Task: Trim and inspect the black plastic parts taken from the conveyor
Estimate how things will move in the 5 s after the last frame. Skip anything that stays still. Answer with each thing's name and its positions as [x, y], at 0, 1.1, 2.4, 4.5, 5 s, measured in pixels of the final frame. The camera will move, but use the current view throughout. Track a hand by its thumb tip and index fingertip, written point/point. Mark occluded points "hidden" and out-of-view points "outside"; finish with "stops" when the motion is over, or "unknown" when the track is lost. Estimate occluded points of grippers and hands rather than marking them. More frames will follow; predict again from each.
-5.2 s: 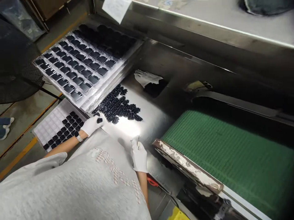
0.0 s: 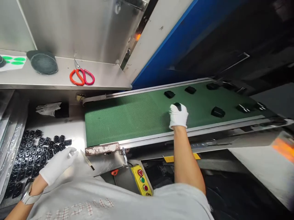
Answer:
glossy black plastic housing: [178, 107] [53, 192] [54, 190] [56, 202] [59, 204]
left hand: [77, 152]/[77, 154] [67, 218]/[63, 164] [58, 176]/[60, 170] [57, 182]/[57, 200] [59, 187]/[55, 200]
right hand: [169, 105]/[170, 104] outside/[55, 168] [52, 187]/[50, 191] unknown

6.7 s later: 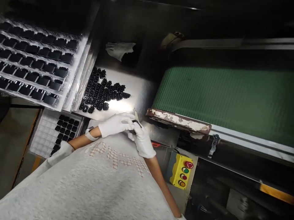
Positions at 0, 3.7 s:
small metal trimming knife: [137, 118] [146, 129]
left hand: [132, 126]/[133, 127] [161, 112]/[144, 90]
right hand: [131, 122]/[125, 124] [160, 121]/[146, 115]

